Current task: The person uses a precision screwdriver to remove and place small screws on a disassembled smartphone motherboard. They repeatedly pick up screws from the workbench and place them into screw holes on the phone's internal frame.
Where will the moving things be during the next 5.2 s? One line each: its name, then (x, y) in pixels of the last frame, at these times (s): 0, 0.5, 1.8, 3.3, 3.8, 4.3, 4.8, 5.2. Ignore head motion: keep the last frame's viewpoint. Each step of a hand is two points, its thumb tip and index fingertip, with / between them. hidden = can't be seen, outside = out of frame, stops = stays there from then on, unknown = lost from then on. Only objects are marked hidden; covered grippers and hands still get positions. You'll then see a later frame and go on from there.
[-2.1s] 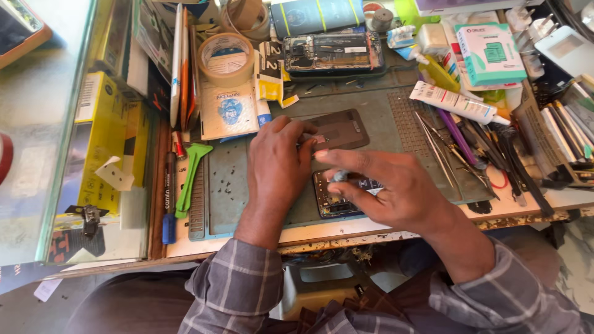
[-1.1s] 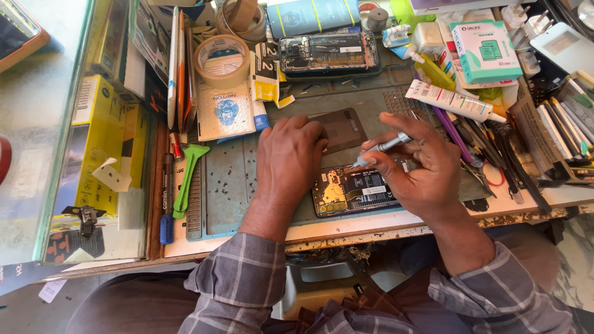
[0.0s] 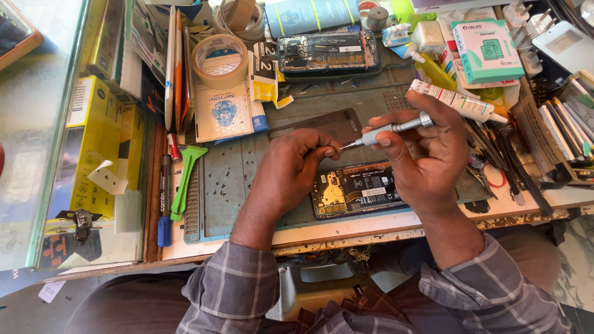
silver precision screwdriver: (385, 133) (383, 134) (357, 179) (340, 190) (343, 183) (356, 175) (396, 126) (390, 128)
left hand: (329, 149)/(335, 148) (328, 147)/(337, 145) (317, 135)/(320, 123) (309, 139)/(312, 131) (322, 146)/(324, 138) (324, 142)/(318, 138) (338, 148)/(327, 145) (334, 146)/(338, 144)
right hand: (383, 138)/(410, 100) (378, 141)/(406, 103) (349, 192)/(348, 148) (333, 202)/(329, 159) (337, 203)/(333, 157) (343, 188)/(351, 142) (388, 132)/(423, 87) (381, 135)/(415, 91)

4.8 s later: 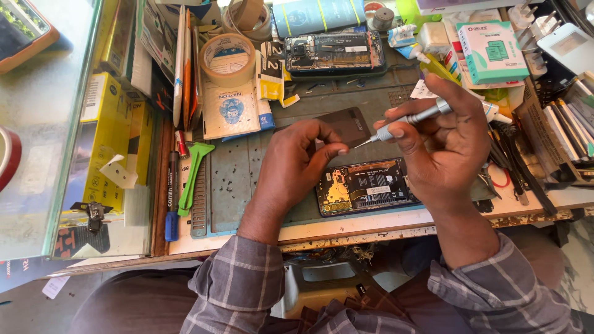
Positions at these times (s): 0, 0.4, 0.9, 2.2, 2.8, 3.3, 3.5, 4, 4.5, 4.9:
silver precision screwdriver: (401, 125) (395, 127) (397, 127) (383, 134) (375, 135) stops
left hand: (343, 146)/(332, 143) (339, 145)/(343, 142) (345, 150)/(338, 151) (339, 147)/(348, 146) (338, 146)/(345, 148) (339, 143)/(346, 133) (339, 149)/(337, 143) (334, 139)/(332, 147) stops
right hand: (393, 131)/(429, 87) (386, 134)/(421, 91) (390, 134)/(425, 90) (374, 142)/(401, 99) (372, 144)/(385, 95) (372, 144)/(389, 98) (372, 143)/(388, 97) (377, 140)/(398, 99) (375, 141)/(395, 101) (378, 140)/(401, 102)

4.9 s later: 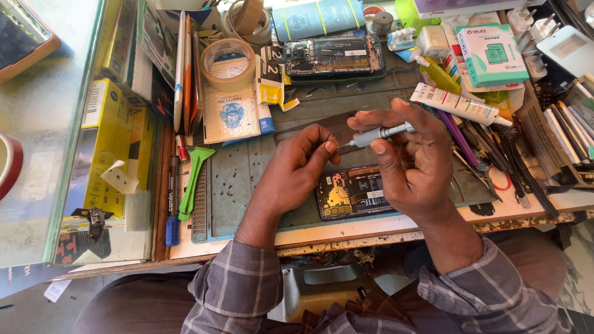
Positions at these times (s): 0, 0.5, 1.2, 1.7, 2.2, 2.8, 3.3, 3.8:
silver precision screwdriver: (375, 136) (373, 140) (366, 179) (357, 192) (345, 200) (348, 199) (347, 203) (353, 202)
left hand: (334, 144)/(331, 152) (334, 144)/(331, 152) (337, 158)/(332, 147) (339, 165)/(332, 150) (336, 163)/(331, 151) stops
right hand: (375, 144)/(397, 106) (369, 149)/(391, 107) (357, 192)/(366, 145) (349, 207)/(347, 167) (343, 214)/(339, 173) (346, 217)/(343, 172) (342, 217)/(335, 174) (347, 215)/(339, 175)

